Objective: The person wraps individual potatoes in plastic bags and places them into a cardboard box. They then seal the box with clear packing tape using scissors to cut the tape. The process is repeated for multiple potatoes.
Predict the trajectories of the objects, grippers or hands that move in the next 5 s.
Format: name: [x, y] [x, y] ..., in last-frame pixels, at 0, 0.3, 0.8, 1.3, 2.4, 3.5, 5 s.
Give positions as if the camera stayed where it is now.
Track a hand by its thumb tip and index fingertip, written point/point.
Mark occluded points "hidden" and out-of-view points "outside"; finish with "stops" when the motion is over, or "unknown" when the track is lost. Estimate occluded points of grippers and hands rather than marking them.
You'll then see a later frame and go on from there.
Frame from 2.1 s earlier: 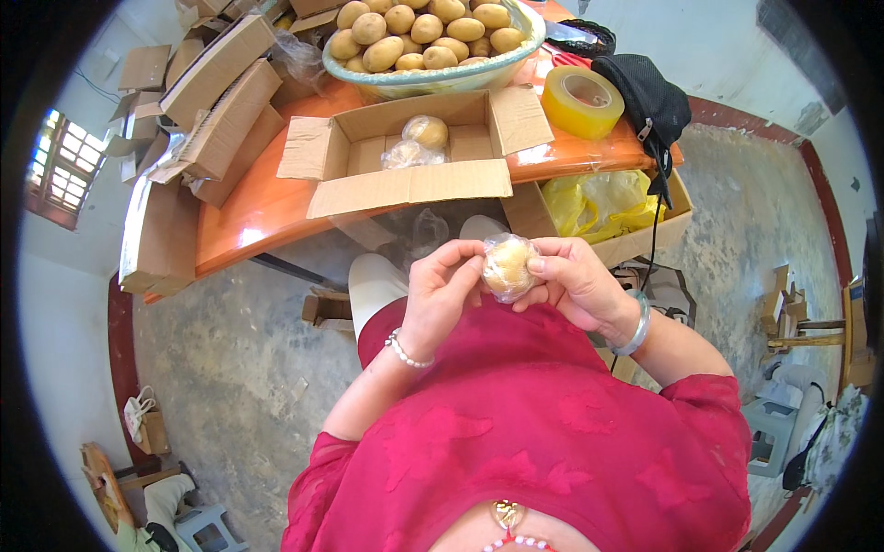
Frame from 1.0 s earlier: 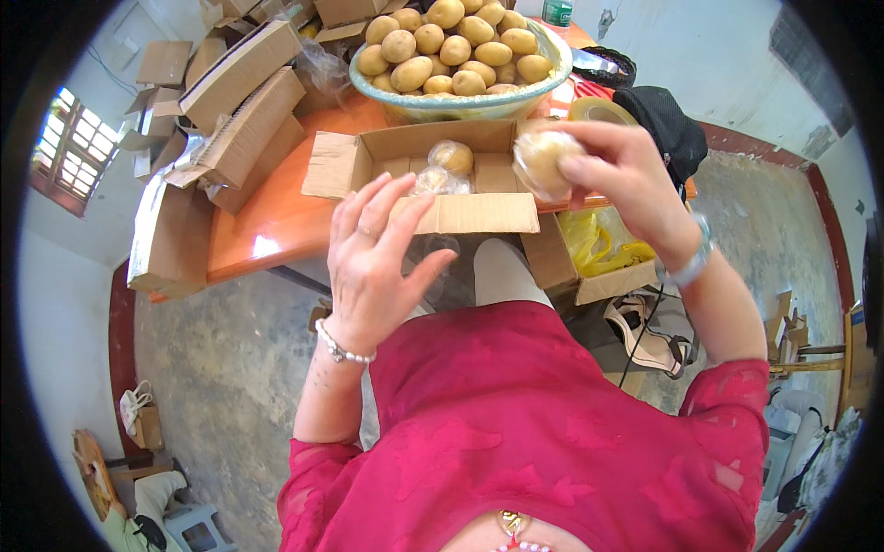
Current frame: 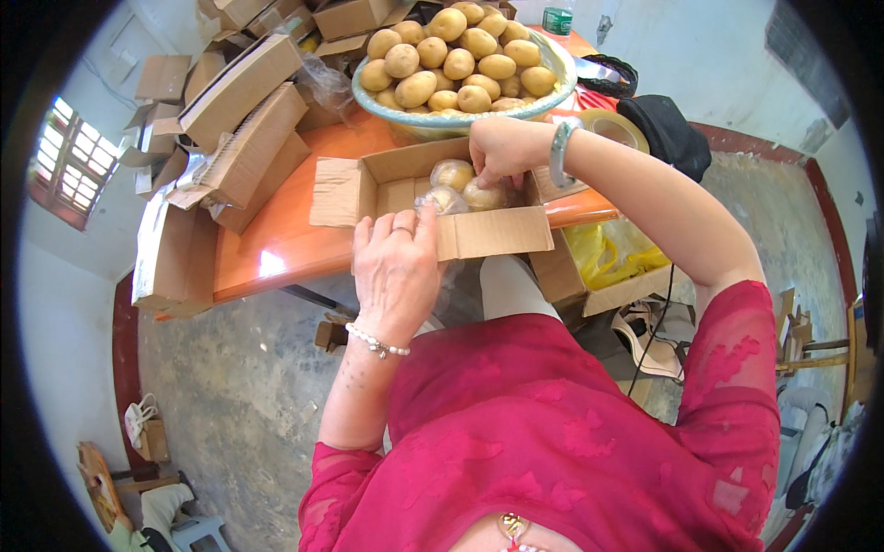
clear plastic bag: hidden hidden hidden hidden [560, 267] [557, 299] [531, 315]
left hand: [431, 251]/[429, 206] [424, 253]/[428, 203] [508, 318]/[515, 287] [526, 338]/[542, 317] [548, 261]/[555, 270] [517, 304]/[527, 302] [451, 318]/[457, 295]
right hand: [487, 184]/[491, 182] [484, 171]/[488, 163] [643, 244]/[628, 247] [595, 228]/[605, 218] [602, 274]/[611, 257] [605, 254]/[614, 262] [622, 350]/[599, 283]

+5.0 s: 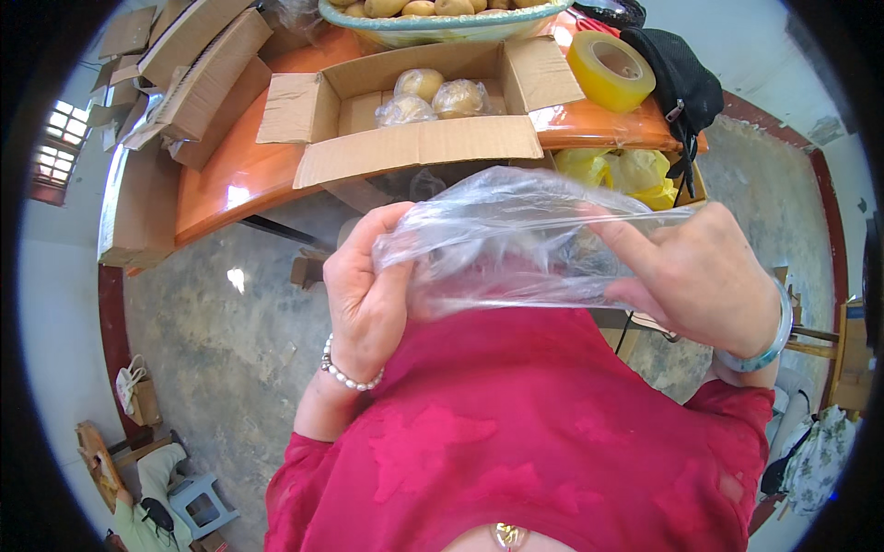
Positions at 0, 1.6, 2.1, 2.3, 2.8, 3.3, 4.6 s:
yellow potato: hidden hidden [529, 241] [511, 241] [488, 240] [450, 224] [474, 215]
clear plastic bag: [511, 241] [497, 231] [493, 238] [496, 258] [509, 273] [481, 259] [484, 235]
left hand: [413, 242]/[421, 214] [438, 241]/[433, 244] [464, 238]/[460, 241] [487, 260]/[493, 267] [463, 238]/[440, 199] [468, 236]/[439, 199] [505, 229]/[506, 213]
right hand: [620, 295]/[596, 209] outside [534, 270]/[531, 219] [503, 260]/[506, 234] [488, 262]/[476, 237] [534, 277]/[524, 264] [504, 248]/[507, 210]

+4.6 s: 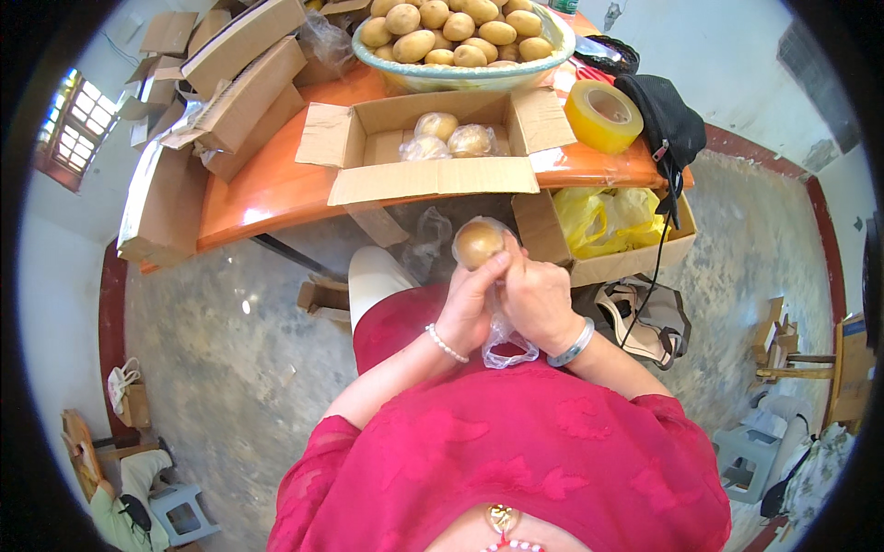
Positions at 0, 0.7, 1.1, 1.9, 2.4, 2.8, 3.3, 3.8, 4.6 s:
yellow potato: [479, 244] [525, 292] [538, 269] [515, 265] [497, 263] [495, 271] [493, 274] [502, 253] [500, 283]
clear plastic bag: [488, 262] [514, 303] [538, 269] [515, 265] [497, 263] [495, 271] [493, 274] [502, 253] [499, 280]
left hand: [506, 256]/[508, 244] [511, 333]/[541, 302] [500, 286]/[515, 251] [491, 265]/[498, 249] [493, 268]/[491, 254] [483, 277]/[490, 253] [468, 254]/[477, 257] [488, 273]/[487, 252] [480, 264]/[487, 254]
right hand: [504, 275]/[508, 241] [544, 313]/[504, 281] [529, 284]/[534, 239] [525, 263]/[513, 250] [492, 286]/[486, 255] [500, 294]/[488, 270] [494, 289]/[484, 258] [501, 265]/[497, 254] [500, 307]/[492, 272]

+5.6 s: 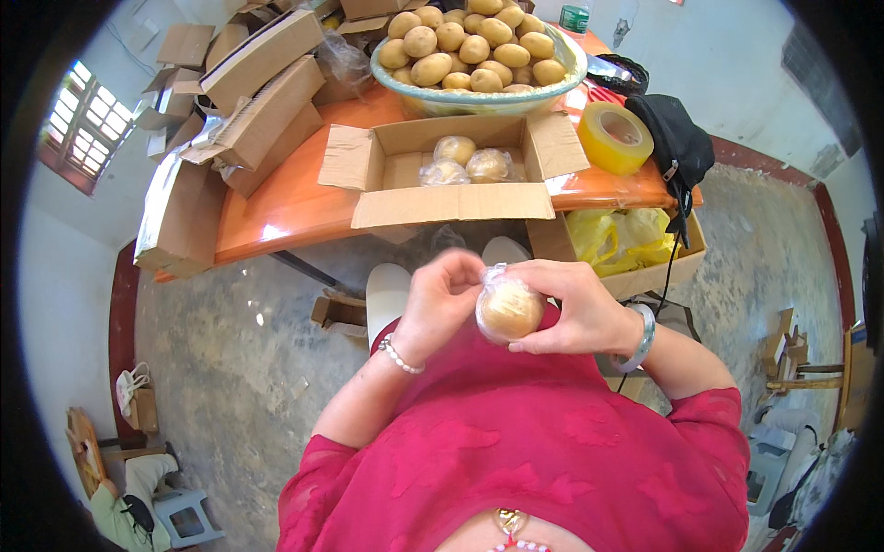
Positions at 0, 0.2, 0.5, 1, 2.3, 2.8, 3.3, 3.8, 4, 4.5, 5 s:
yellow potato: [510, 308] [515, 280] [418, 131] [399, 168] [381, 175] stops
clear plastic bag: [508, 304] [512, 276] [418, 131] [399, 168] [381, 175] stops
small cardboard box: [453, 170] [453, 170] [453, 170] [439, 180] [458, 173] [441, 198] [435, 199] [428, 193] stops
left hand: [487, 288]/[487, 273] [461, 270]/[453, 250] [404, 228]/[381, 178] [396, 218]/[396, 198] [350, 178]/[357, 176] [335, 212]/[339, 208] [336, 238]/[333, 200] [349, 229]/[338, 208] [359, 221]/[333, 198] [396, 255]/[396, 222] [395, 264]/[397, 234]
right hand: [517, 345]/[501, 286] [522, 320]/[509, 243] [430, 158]/[429, 122] [405, 166]/[413, 157] [569, 152]/[610, 126] [544, 176]/[539, 170] [540, 213]/[511, 166] [505, 186]/[503, 167] [503, 174]/[503, 162] [501, 116]/[499, 122] [487, 139]/[476, 127]

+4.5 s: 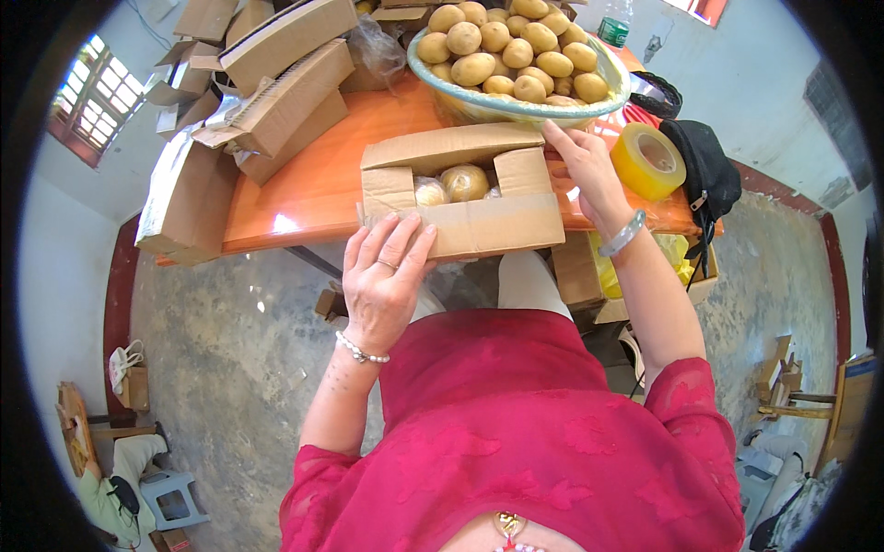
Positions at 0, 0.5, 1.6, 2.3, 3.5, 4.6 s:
small cardboard box: [461, 193] [456, 198] [466, 194] [478, 193] [487, 190] [501, 190]
strip of clear tape: hidden hidden [377, 217] [312, 168] [477, 176] [489, 175]
left hand: [422, 264]/[427, 230] [420, 273]/[427, 243] [413, 252]/[386, 243] [255, 140]/[252, 126] [540, 169]/[545, 133] [545, 178]/[548, 153]
right hand: [543, 128]/[537, 132] [529, 151]/[517, 136] [549, 224]/[529, 157] [552, 220]/[531, 150] [564, 167]/[561, 177] [559, 223]/[582, 164]

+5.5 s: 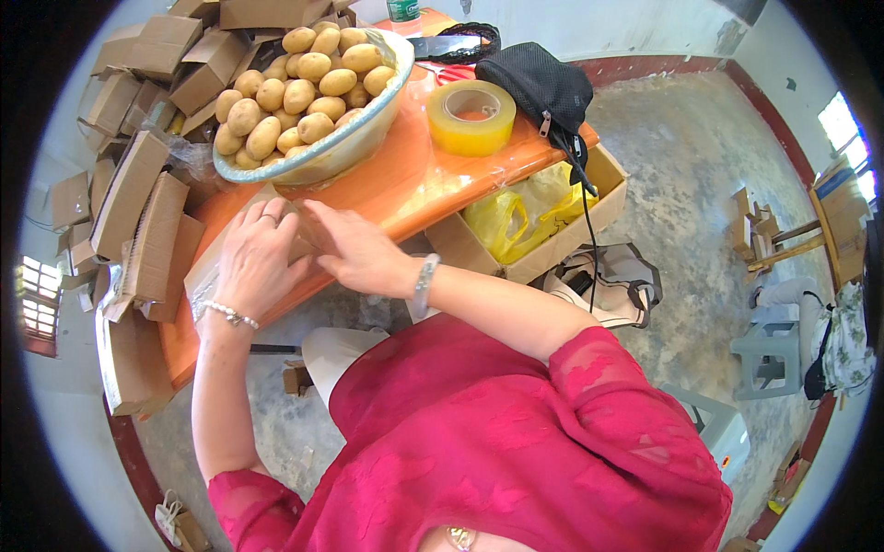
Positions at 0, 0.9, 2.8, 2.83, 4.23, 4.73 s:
strip of clear tape: [207, 280] [243, 251] stops
red-handled scissors: [450, 73] [450, 73] [618, 157] [616, 159] [512, 104] [506, 102]
left hand: [302, 261]/[293, 225] [313, 256]/[301, 239] [489, 260]/[479, 235] [502, 247]/[493, 233] [529, 214]/[500, 200] [490, 198]/[479, 207]
right hand: [325, 257]/[316, 205] [465, 65]/[464, 62] [604, 161]/[591, 134] [606, 161]/[589, 138] [502, 119]/[505, 85] [494, 115]/[501, 82]

